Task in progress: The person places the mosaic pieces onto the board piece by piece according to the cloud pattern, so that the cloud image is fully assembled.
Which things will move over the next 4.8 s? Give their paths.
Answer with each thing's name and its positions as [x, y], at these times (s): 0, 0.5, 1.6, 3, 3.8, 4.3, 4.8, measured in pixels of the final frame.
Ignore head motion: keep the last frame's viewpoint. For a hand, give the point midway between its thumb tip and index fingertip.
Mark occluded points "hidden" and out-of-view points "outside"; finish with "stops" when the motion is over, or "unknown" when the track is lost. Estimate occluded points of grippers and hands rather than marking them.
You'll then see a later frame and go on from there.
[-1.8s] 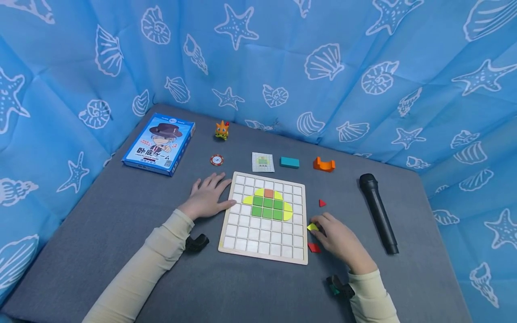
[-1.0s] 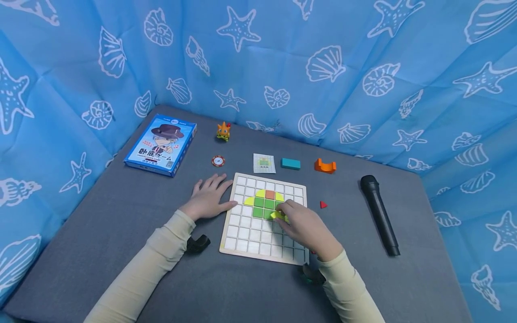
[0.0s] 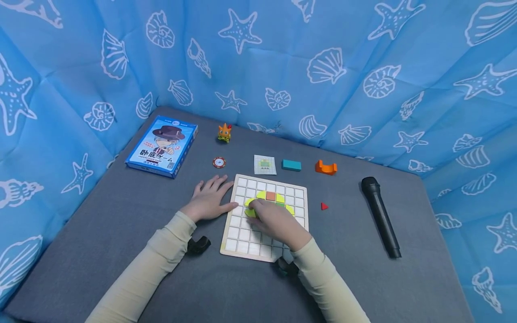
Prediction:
red triangle mosaic piece: [324, 206] [324, 206] [324, 206] [321, 210] [300, 207] [267, 218] [255, 223]
right hand: [253, 216] [249, 216] [277, 205] [324, 212] [303, 211] [271, 223] [259, 227]

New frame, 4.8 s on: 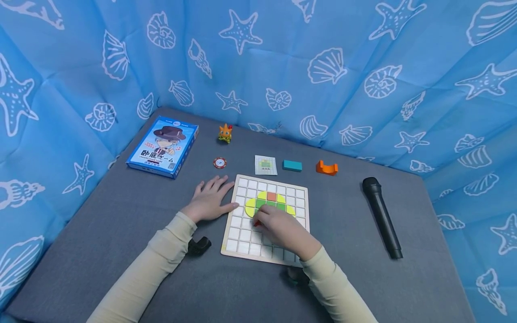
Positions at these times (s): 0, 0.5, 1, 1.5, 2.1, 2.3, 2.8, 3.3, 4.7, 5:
red triangle mosaic piece: hidden hidden hidden hidden [320, 252] [319, 250] hidden hidden [313, 223] [297, 220]
red triangle mosaic piece: hidden hidden hidden hidden [314, 251] [313, 249] [313, 239] stops
right hand: [259, 227] [260, 229] [261, 229] [308, 233] [319, 250] [319, 248] [326, 237] [327, 239] [317, 220] [300, 220]

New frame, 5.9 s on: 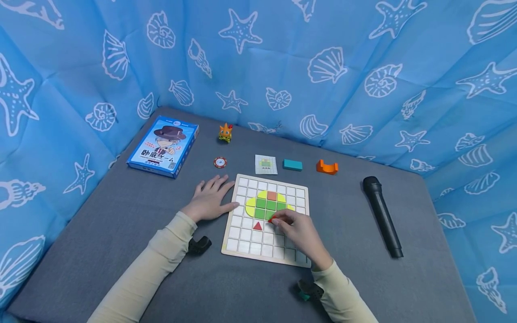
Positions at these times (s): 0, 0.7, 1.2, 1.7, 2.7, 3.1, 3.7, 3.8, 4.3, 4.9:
right hand: [277, 221] [272, 225] [272, 227] [273, 227] [273, 227] [279, 224] [318, 228] [317, 230] [318, 232] [321, 230]

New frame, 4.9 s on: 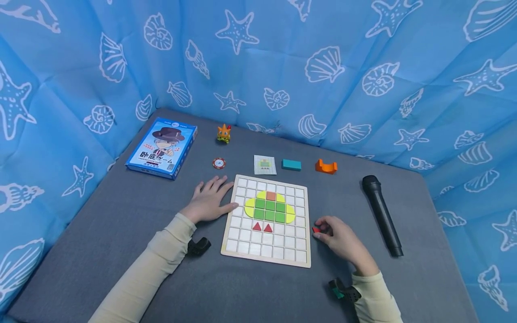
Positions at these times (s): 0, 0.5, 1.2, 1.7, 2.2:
red triangle mosaic piece: [316, 230] [318, 231] [303, 226] [283, 229] hidden
right hand: [321, 230] [321, 232] [308, 223] [291, 227] unknown

